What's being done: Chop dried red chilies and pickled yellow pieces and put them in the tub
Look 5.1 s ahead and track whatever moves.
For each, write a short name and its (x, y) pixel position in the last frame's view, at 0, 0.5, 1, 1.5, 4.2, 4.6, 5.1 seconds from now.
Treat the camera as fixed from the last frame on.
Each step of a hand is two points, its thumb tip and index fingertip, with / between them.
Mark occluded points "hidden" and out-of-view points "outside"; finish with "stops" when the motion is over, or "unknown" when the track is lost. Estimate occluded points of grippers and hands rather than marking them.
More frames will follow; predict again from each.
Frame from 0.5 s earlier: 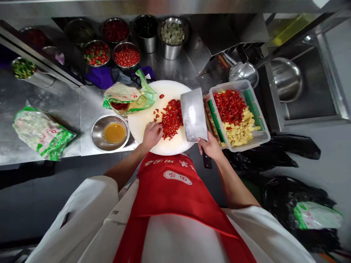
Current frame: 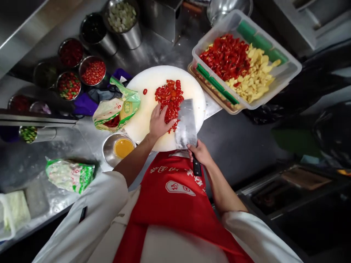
steel cleaver with black handle: (186, 127) (177, 130) (248, 68) (263, 67) (280, 38) (282, 35) (311, 2)
pile of chopped red chilies: (169, 101) (169, 102) (247, 26) (221, 49) hidden hidden hidden
small red chili piece: hidden hidden hidden hidden hidden (162, 125) (170, 119)
left hand: (176, 120)/(167, 106) (169, 111)/(162, 102) (244, 32)/(233, 17) (232, 45)/(230, 43) unknown
right hand: (186, 146)/(191, 145) (178, 143)/(181, 142) (250, 85)/(252, 86) (279, 82)/(278, 84) (287, 67)/(290, 70) (279, 67)/(285, 67) (294, 44)/(297, 46)

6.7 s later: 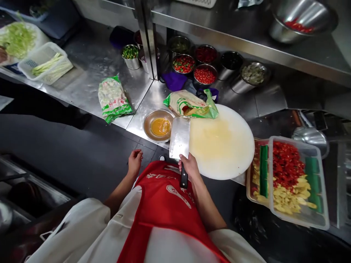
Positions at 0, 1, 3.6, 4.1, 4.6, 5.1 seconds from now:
steel cleaver with black handle: (180, 140) (231, 141) (237, 152) stops
green and yellow chili bag: (191, 104) (191, 104) hidden hidden hidden (206, 93)
right hand: (180, 154)/(182, 157) (230, 154)/(235, 158) (239, 167)/(236, 171) (238, 170)/(235, 172) (239, 172)/(239, 175) (240, 171)/(239, 172)

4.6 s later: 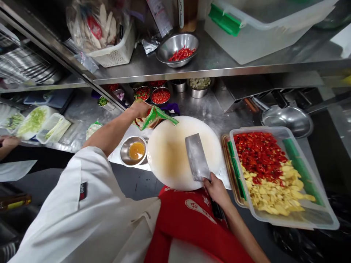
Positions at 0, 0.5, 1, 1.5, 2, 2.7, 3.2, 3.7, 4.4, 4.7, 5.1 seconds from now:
steel cleaver with black handle: (197, 159) (197, 159) (214, 156) (213, 155) (211, 155) (203, 152) (197, 146) (195, 132) (191, 136) (193, 135) (201, 150)
handful of whole red chilies: hidden (153, 126) (183, 148) (185, 150) (185, 150) (185, 148) (186, 148) (186, 149) (185, 151) stops
right hand: (203, 178)/(206, 181) (205, 177)/(206, 178) (219, 184)/(218, 177) unknown

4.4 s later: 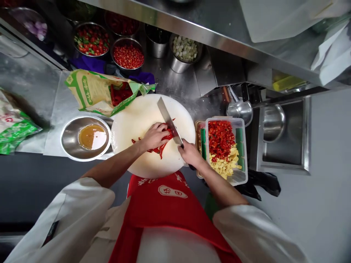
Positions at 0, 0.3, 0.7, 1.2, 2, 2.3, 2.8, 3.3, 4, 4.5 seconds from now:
steel cleaver with black handle: (170, 123) (174, 122) (180, 139) (169, 125) (166, 121) (171, 133) (170, 135) (170, 131) (175, 147) (179, 150)
left hand: (168, 140)/(170, 136) (168, 141)/(170, 136) (169, 139)/(170, 136) (166, 142)/(166, 138) (168, 147)/(168, 135) (167, 143)/(167, 134) (163, 139)/(159, 131) (164, 143)/(164, 139) (165, 145)/(164, 144) (166, 149)/(166, 145)
right hand: (183, 148)/(180, 146) (182, 147)/(179, 145) (188, 160)/(187, 160) (181, 150)/(178, 148) (179, 144)/(176, 137) (182, 153)/(182, 150) (184, 162)/(182, 151) (183, 154)/(182, 151) (188, 174)/(188, 173) (186, 170)/(188, 171)

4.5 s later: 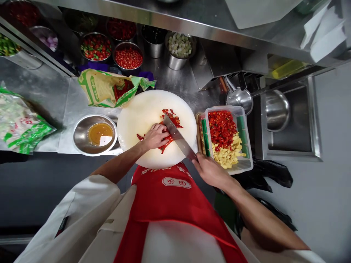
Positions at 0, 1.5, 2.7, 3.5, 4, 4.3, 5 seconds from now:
steel cleaver with black handle: (180, 139) (169, 131) (174, 140) (168, 137) (153, 116) (156, 118) (162, 129)
left hand: (168, 140)/(168, 137) (164, 137)/(164, 134) (163, 139)/(163, 134) (160, 137)/(160, 136) (160, 137)/(160, 137) (161, 139)/(160, 136) (163, 142)/(161, 138)
right hand: (189, 156)/(190, 158) (183, 153)/(184, 153) (185, 159)/(187, 159) (183, 160)/(183, 158) (166, 137)/(167, 135) (170, 138)/(171, 135) (175, 151)/(175, 148)

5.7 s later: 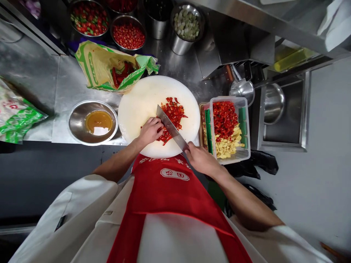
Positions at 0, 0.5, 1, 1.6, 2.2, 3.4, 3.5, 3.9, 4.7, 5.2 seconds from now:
steel cleaver with black handle: (172, 129) (165, 116) (167, 118) (168, 130) (157, 110) (172, 124) (172, 124) (170, 131) (168, 133) (159, 126)
left hand: (163, 129)/(163, 129) (162, 130)/(163, 129) (160, 129)/(161, 129) (160, 130)/(160, 129) (164, 135)/(162, 133) (165, 138)/(163, 135) (165, 136)/(162, 135) (166, 138)/(163, 136) (163, 141)/(163, 139) (163, 138)/(164, 138)
right hand: (184, 149)/(184, 148) (180, 138)/(180, 136) (180, 143)/(180, 141) (184, 153)/(184, 151) (170, 132)/(171, 129) (187, 147)/(187, 146) (189, 148)/(188, 147) (190, 150)/(189, 150) (190, 151)/(189, 150) (179, 146)/(178, 144)

